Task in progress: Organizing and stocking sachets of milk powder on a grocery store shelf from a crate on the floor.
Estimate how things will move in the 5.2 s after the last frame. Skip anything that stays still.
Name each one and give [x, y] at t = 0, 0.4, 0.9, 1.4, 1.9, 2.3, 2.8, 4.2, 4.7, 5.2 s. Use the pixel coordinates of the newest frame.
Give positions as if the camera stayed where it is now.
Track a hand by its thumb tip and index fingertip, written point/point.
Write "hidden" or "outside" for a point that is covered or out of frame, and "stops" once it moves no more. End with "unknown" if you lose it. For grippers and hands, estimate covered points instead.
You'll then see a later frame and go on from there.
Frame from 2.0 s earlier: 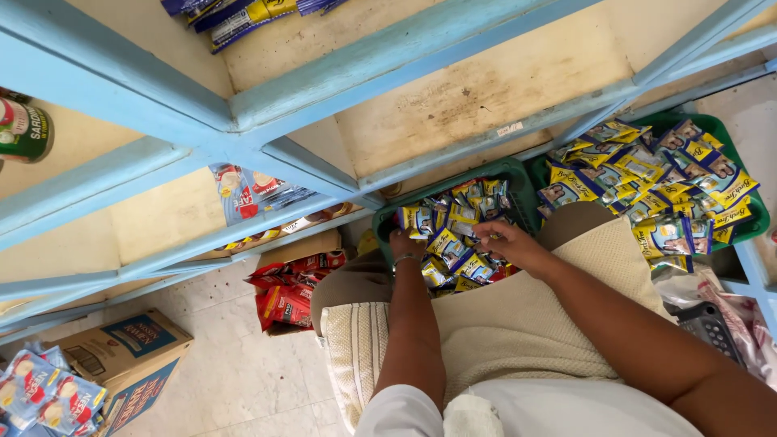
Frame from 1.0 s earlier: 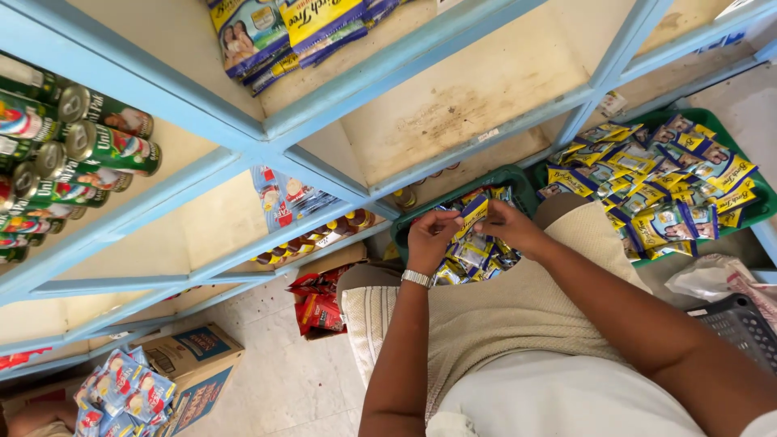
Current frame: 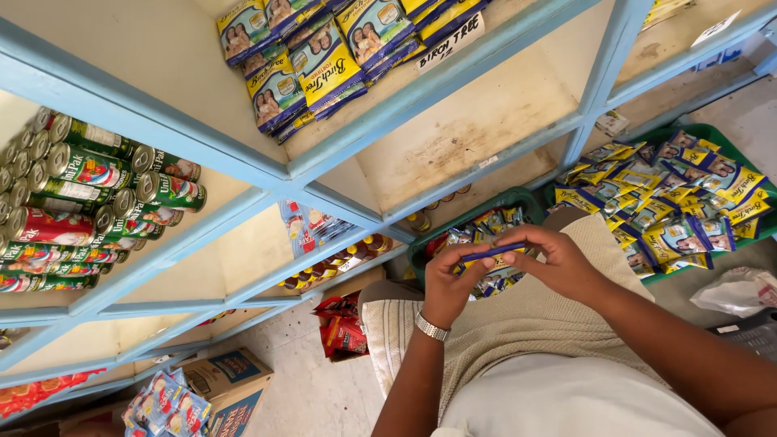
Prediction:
yellow and blue Birch Tree milk sachet: [492, 254] [493, 251] [507, 252] [503, 247] [499, 247] [495, 249] [494, 250] [489, 258] [492, 249] [489, 259]
left hand: [489, 262]/[486, 247] [489, 258]/[485, 248] [476, 257]/[470, 240] [481, 257]/[469, 250] [483, 258]/[482, 253] [484, 257]/[478, 250] [485, 258]/[477, 253] [470, 257]/[457, 247] [480, 252]/[459, 231] [487, 258]/[481, 252]
right hand: [507, 258]/[499, 247] [506, 258]/[500, 245] [519, 249]/[514, 237] [510, 254]/[508, 240] [507, 255]/[503, 237] [501, 257]/[498, 241] [501, 254]/[499, 243] [511, 231]/[498, 220] [497, 257]/[489, 238] [500, 256]/[494, 248]

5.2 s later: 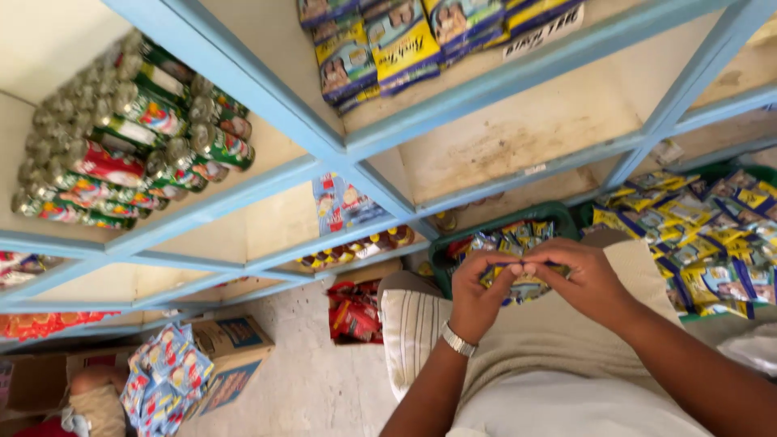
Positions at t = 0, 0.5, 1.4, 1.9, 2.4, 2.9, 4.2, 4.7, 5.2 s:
yellow and blue Birch Tree milk sachet: [520, 268] [527, 278] [517, 288] [510, 263] [544, 281] [548, 286] [519, 242] [505, 108] outside
left hand: [518, 267]/[514, 260] [518, 267]/[512, 255] [502, 284]/[513, 289] [501, 265]/[506, 263] [519, 283]/[517, 268] [519, 281]/[516, 271] [511, 256]/[494, 235] [481, 153]/[453, 109] outside
right hand: [532, 267]/[527, 258] [539, 262]/[538, 262] [524, 283]/[524, 266] [526, 270]/[535, 238] [560, 250]/[550, 252] [563, 246]/[554, 252] [543, 256]/[551, 213] [540, 135]/[548, 102] outside

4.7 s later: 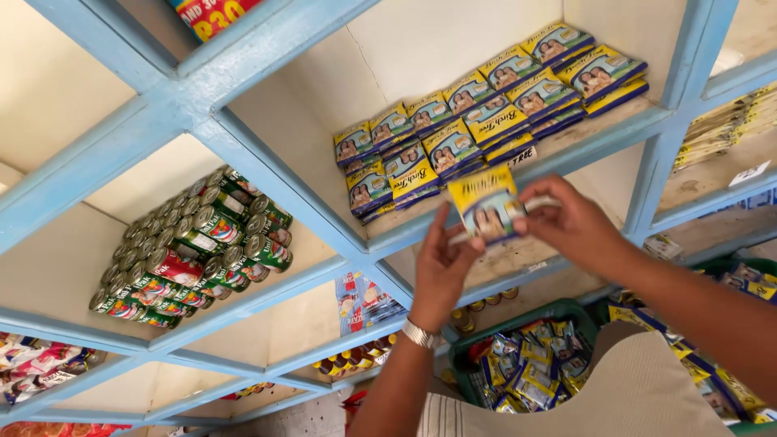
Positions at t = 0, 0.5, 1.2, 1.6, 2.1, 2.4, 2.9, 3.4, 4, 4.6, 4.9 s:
yellow and blue Birch Tree milk sachet: [488, 206] [433, 102] [444, 105] [441, 106] [432, 110] stops
left hand: [475, 241]/[450, 208] [421, 121]/[412, 105] [431, 113]/[433, 95] [439, 109]/[435, 92] [442, 105]/[433, 86] [451, 118]/[425, 80] [475, 386]/[466, 367] [420, 435]/[391, 419] [408, 410]/[388, 392] [482, 393]/[484, 378] [503, 422]/[504, 404]
right hand: [520, 225]/[522, 200] [451, 102]/[446, 95] [450, 114]/[444, 100] [485, 102]/[475, 89] [505, 98]/[498, 92] [554, 98]/[544, 81] [588, 324]/[591, 312] [531, 342]/[528, 330] [519, 364]/[509, 349] [508, 377]/[490, 355] [507, 372]/[497, 355]

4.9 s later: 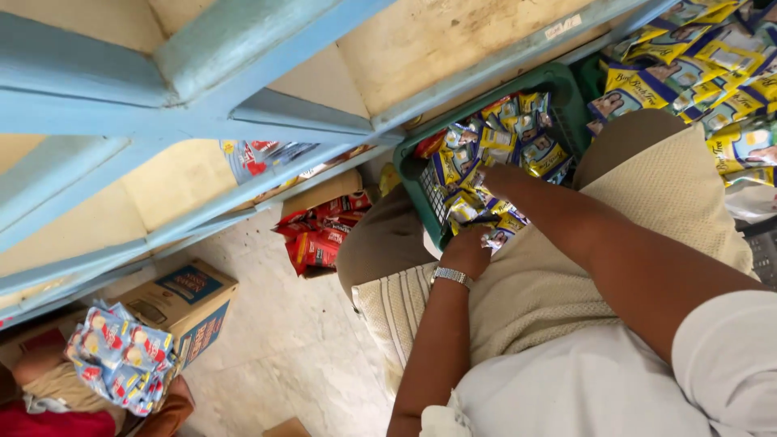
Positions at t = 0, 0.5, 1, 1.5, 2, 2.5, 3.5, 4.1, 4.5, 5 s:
yellow and blue Birch Tree milk sachet: hidden [485, 207] [501, 227] [517, 223] [587, 273] [597, 283] [567, 284] [562, 267] [555, 259] [562, 252]
left hand: [488, 249]/[489, 229] [484, 232]/[453, 195] [488, 206]/[489, 207] [490, 212]/[498, 200] [577, 295]/[591, 259] [577, 264]/[579, 256] [532, 245]/[551, 249] [555, 265]/[550, 251] [550, 264]/[537, 247] [564, 275]/[516, 236]
right hand: [488, 184]/[475, 165] [504, 196]/[489, 188] [538, 206]/[516, 183] [566, 267]/[537, 267] [600, 267]/[591, 226] [606, 263]/[603, 250] [589, 280]/[567, 248] [578, 265]/[565, 254] [583, 265]/[572, 238] [596, 259]/[586, 244]

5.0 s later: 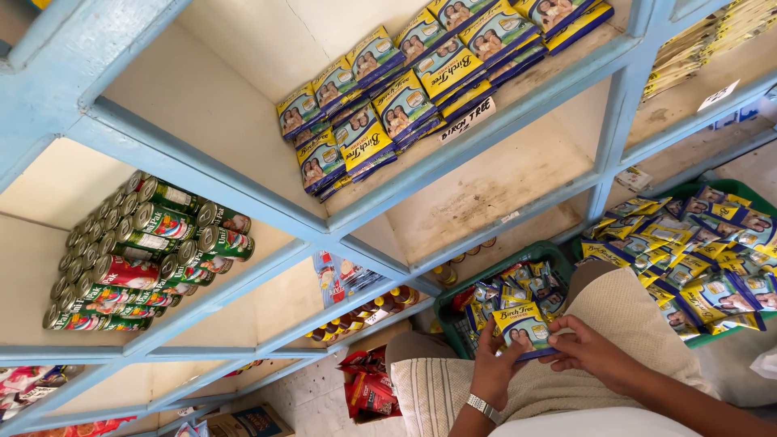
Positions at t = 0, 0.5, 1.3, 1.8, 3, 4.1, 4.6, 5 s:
yellow and blue Birch Tree milk sachet: [526, 330] [528, 325] [524, 318] [526, 316] [508, 327] [412, 21] [415, 16] [415, 13]
left hand: [520, 338]/[494, 321] [525, 340]/[494, 317] [522, 341]/[491, 310] [527, 345]/[492, 308] [488, 310]/[498, 305] [410, 57]/[371, 19] [400, 23]/outside [409, 25]/[399, 2]
right hand: [551, 335]/[548, 329] [554, 337]/[554, 326] [556, 326]/[547, 312] [559, 323]/[551, 312] [552, 322]/[539, 324] [451, 27]/[446, 10] [440, 16]/[438, 5] [441, 23]/[429, 10]

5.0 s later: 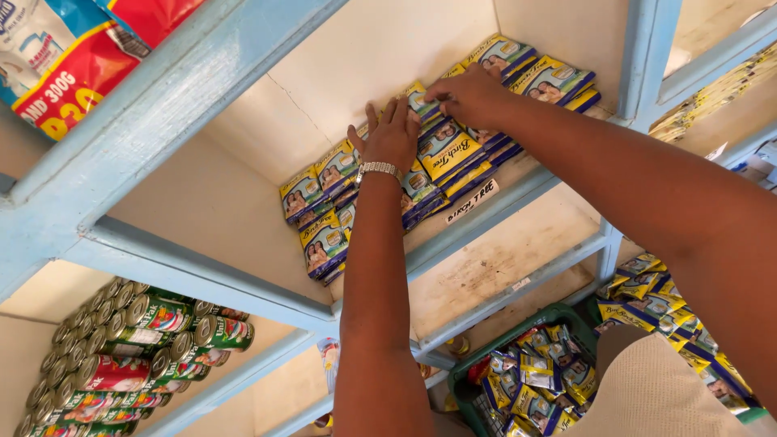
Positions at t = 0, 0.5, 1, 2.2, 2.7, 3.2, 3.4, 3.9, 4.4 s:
yellow and blue Birch Tree milk sachet: [419, 106] [426, 123] hidden hidden hidden hidden hidden hidden hidden
yellow and blue Birch Tree milk sachet: hidden hidden hidden hidden hidden hidden [497, 379] [481, 382] [533, 392]
left hand: [414, 116]/[404, 96] [407, 135]/[380, 104] [495, 381]/[494, 364] outside outside outside [502, 427]/[480, 409] [488, 403]/[476, 389] [523, 412]/[522, 406]
right hand: [443, 112]/[431, 102] [470, 112]/[454, 91] [544, 344]/[530, 351] [521, 408]/[516, 409] [504, 403]/[473, 383] [514, 390]/[508, 386] [501, 379]/[499, 377] [491, 382]/[483, 371] [524, 359]/[526, 362]

